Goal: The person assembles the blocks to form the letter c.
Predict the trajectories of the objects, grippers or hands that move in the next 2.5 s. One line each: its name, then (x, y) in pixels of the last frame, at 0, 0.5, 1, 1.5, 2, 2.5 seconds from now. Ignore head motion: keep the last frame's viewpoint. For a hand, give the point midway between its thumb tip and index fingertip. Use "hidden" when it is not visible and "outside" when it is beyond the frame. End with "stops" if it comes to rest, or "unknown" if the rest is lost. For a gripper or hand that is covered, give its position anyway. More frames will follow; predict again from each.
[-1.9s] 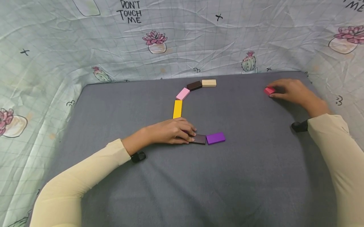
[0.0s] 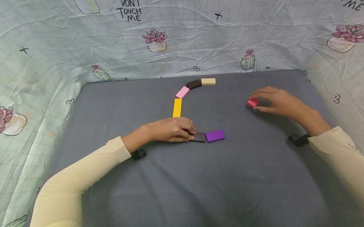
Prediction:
red block: (253, 103) (245, 114) (234, 129) (228, 130) stops
right hand: (253, 105) (246, 116) (234, 131) (227, 133) stops

